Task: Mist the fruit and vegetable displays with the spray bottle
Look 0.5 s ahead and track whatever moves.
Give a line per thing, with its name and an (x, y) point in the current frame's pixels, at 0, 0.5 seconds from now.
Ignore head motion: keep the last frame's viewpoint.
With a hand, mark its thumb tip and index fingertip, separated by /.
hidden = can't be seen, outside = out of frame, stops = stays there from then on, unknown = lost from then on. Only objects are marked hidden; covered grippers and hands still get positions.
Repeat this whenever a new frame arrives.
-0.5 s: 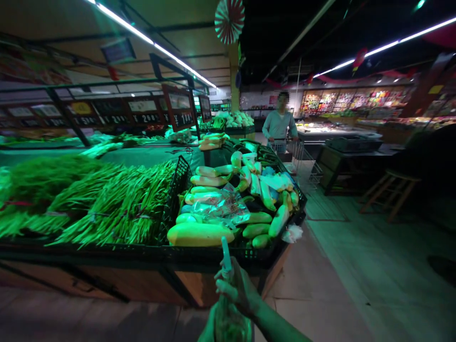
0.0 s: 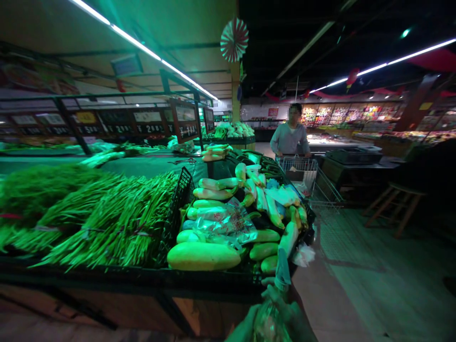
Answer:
clear plastic spray bottle: (274, 310) (228, 286)
right hand: (268, 285)/(268, 272) (221, 264)/(223, 249)

